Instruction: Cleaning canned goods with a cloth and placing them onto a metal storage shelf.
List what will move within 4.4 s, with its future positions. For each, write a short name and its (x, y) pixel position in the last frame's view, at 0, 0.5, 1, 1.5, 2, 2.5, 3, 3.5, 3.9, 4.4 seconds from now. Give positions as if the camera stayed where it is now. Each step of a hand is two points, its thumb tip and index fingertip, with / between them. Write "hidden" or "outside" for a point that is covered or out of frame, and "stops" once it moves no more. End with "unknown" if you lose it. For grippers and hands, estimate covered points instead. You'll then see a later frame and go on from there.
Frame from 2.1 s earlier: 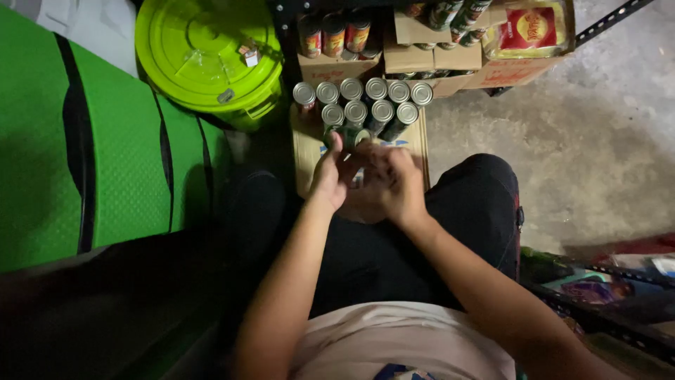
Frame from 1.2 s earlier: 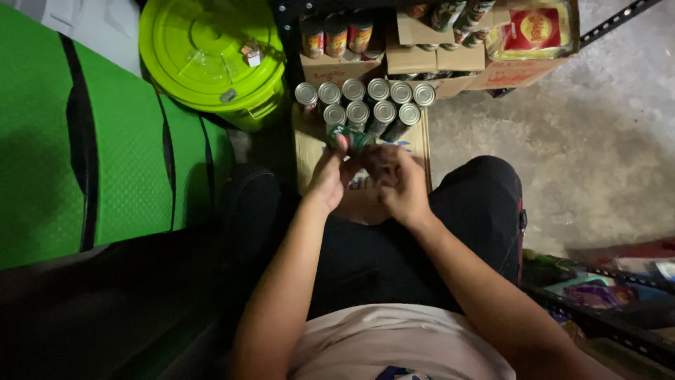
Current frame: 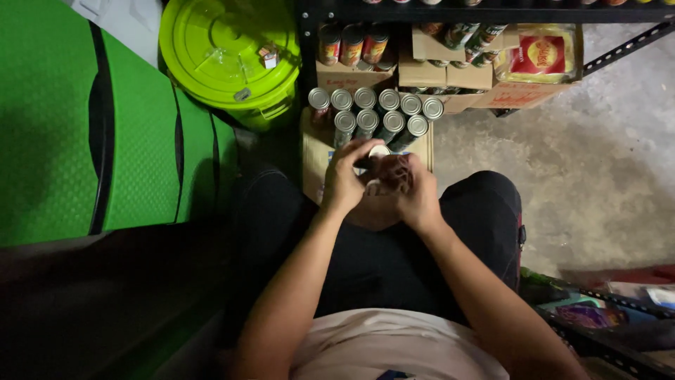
dark brown cloth: (392, 173) (404, 164) (397, 163) (399, 170) (371, 186) (371, 186) (371, 186) (371, 186) (371, 186) hidden
green KIM can: (371, 157) (368, 159) (364, 166) (351, 145) (357, 148) (374, 150) (374, 151) (382, 148) (395, 136) (408, 60)
left hand: (378, 172)/(381, 142) (373, 175)/(377, 141) (361, 174)/(370, 148) (367, 153)/(348, 138) (356, 141)/(351, 130) (351, 147)/(357, 143) (359, 151)/(360, 141) (375, 156)/(373, 139) (389, 154)/(382, 131) (398, 103)/(386, 61)
right hand: (388, 185)/(394, 164) (389, 173)/(399, 158) (384, 169)/(395, 155) (389, 171)/(400, 157) (398, 163)/(402, 159) (385, 162)/(382, 151) (393, 156)/(386, 150) (400, 155)/(397, 145) (406, 149)/(409, 128) (423, 92)/(436, 55)

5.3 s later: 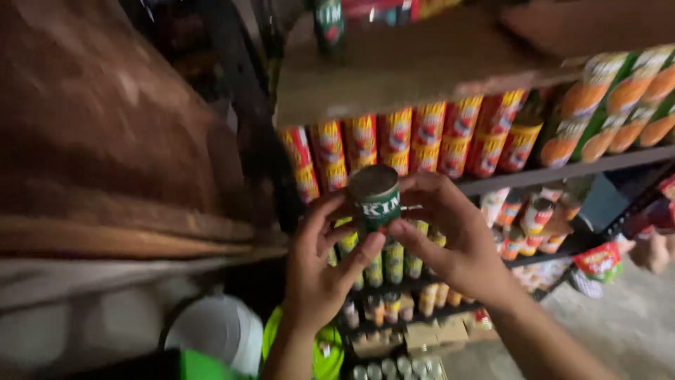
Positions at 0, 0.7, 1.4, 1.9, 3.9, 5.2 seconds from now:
green KIM can: (377, 198) outside (336, 24) (331, 4) outside hidden
left hand: (378, 242)/(354, 195) (358, 6)/outside (328, 21)/(308, 7) (318, 19)/outside unknown
right hand: (400, 229)/(404, 187) (367, 13)/outside (340, 19)/(343, 14) outside (386, 252)/(390, 257) outside

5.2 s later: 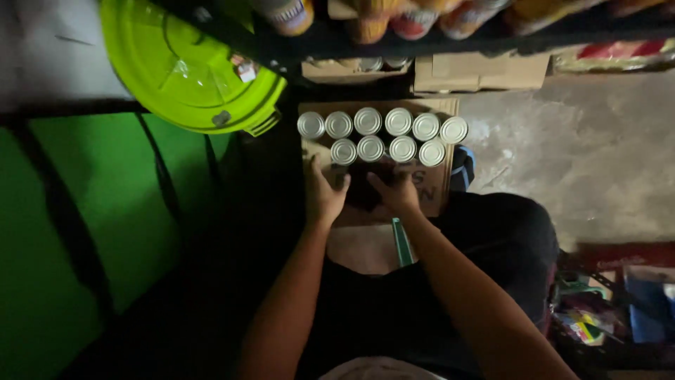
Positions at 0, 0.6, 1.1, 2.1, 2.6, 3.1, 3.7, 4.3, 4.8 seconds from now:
dark brown cloth: (367, 186) (372, 188) (439, 157) (381, 197) (367, 208) (378, 192) (378, 191) (368, 202) (390, 178)
green KIM can: (343, 153) (331, 131) (374, 158) (372, 154) (371, 152) hidden hidden hidden (372, 177)
left hand: (346, 175)/(317, 153) (345, 143)/(325, 137) (348, 161)/(381, 152) (367, 168)/(394, 163) (358, 171)/(380, 162) (364, 168)/(385, 160) (368, 165)/(392, 158) (364, 167)/(385, 162) (363, 163)/(392, 165)
right hand: (372, 179)/(391, 171) (376, 186)/(369, 177) (445, 157)/(440, 125) (378, 225)/(381, 188) (371, 239)/(368, 196) (375, 217)/(377, 179) (376, 218)/(379, 182) (372, 225)/(372, 188) (390, 198)/(401, 163)

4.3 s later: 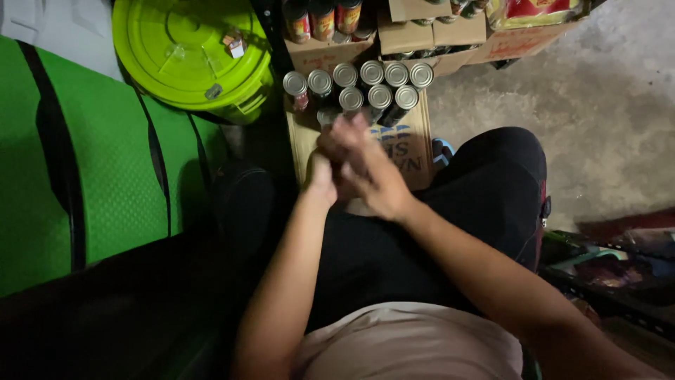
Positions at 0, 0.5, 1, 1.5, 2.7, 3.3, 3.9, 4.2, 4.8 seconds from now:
dark brown cloth: (340, 146) (358, 128) (365, 150) (374, 144) (373, 149) (382, 137) (386, 138) (372, 166) (372, 166)
green KIM can: hidden (343, 144) (338, 130) (331, 132) (351, 144) (354, 148) (346, 133) (349, 125) (374, 122)
left hand: (336, 137)/(355, 133) (333, 127)/(360, 128) (339, 125)/(356, 128) (333, 123)/(351, 123) (359, 155)/(361, 120) (352, 158)/(355, 128) (358, 136)/(334, 113) (355, 134)/(342, 113) (360, 136)/(354, 103)
right hand: (347, 169)/(341, 129) (361, 145)/(366, 113) (361, 156)/(364, 137) (366, 150)/(363, 128) (378, 166)/(370, 145) (379, 151)/(377, 137) (384, 160)/(384, 125) (383, 142)/(382, 124) (388, 133)/(389, 110)

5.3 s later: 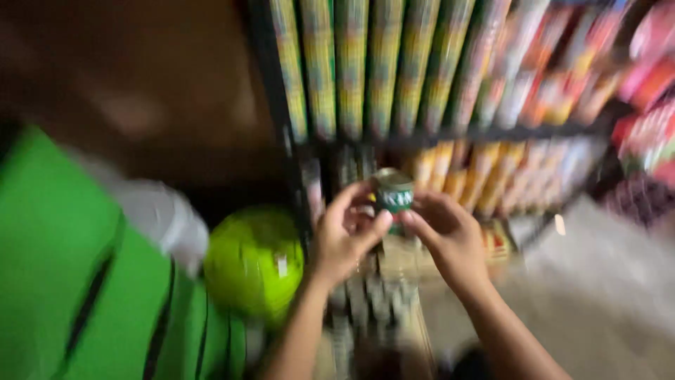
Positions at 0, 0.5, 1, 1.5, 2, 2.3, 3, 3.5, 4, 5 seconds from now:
dark brown cloth: outside outside outside outside outside outside outside outside outside (380, 349)
green KIM can: (394, 197) hidden outside outside outside outside outside hidden hidden hidden
right hand: (409, 219)/(413, 196) outside outside outside outside outside outside (411, 246)/(404, 243) (391, 335)/(395, 336) (391, 354)/(386, 351)

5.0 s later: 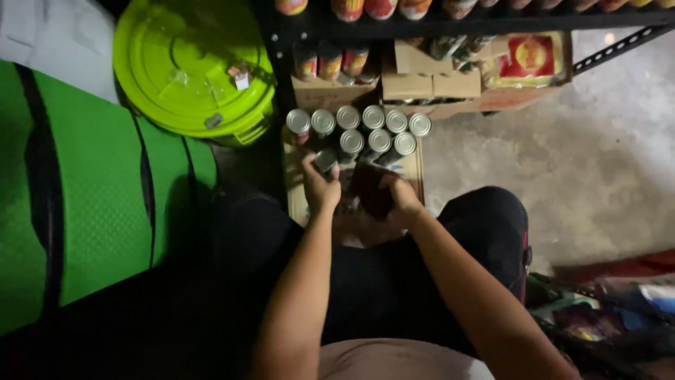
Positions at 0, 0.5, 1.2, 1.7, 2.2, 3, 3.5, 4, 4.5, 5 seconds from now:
dark brown cloth: (372, 189) (353, 169) (358, 173) (353, 184) (380, 188) (369, 193) (379, 200) (382, 196) (383, 192) (387, 196)
green KIM can: (326, 164) hidden hidden (339, 151) (358, 181) (348, 183) (336, 164) (340, 167) stops
left hand: (336, 166)/(316, 158) (338, 166)/(357, 160) (342, 165)/(364, 159) (332, 165)/(352, 163) (338, 166)/(363, 169) (327, 155)/(360, 162) (320, 156)/(341, 156) (336, 157)/(355, 154) (334, 159)/(355, 161) (341, 159)/(366, 165)
right hand: (381, 183)/(377, 178) (347, 205)/(346, 166) (362, 203)/(349, 170) (356, 211)/(345, 177) (371, 187)/(373, 158) (365, 197)/(359, 168) (391, 173)/(389, 164) (372, 199)/(370, 180) (372, 200)/(369, 182) (369, 192)/(369, 179)

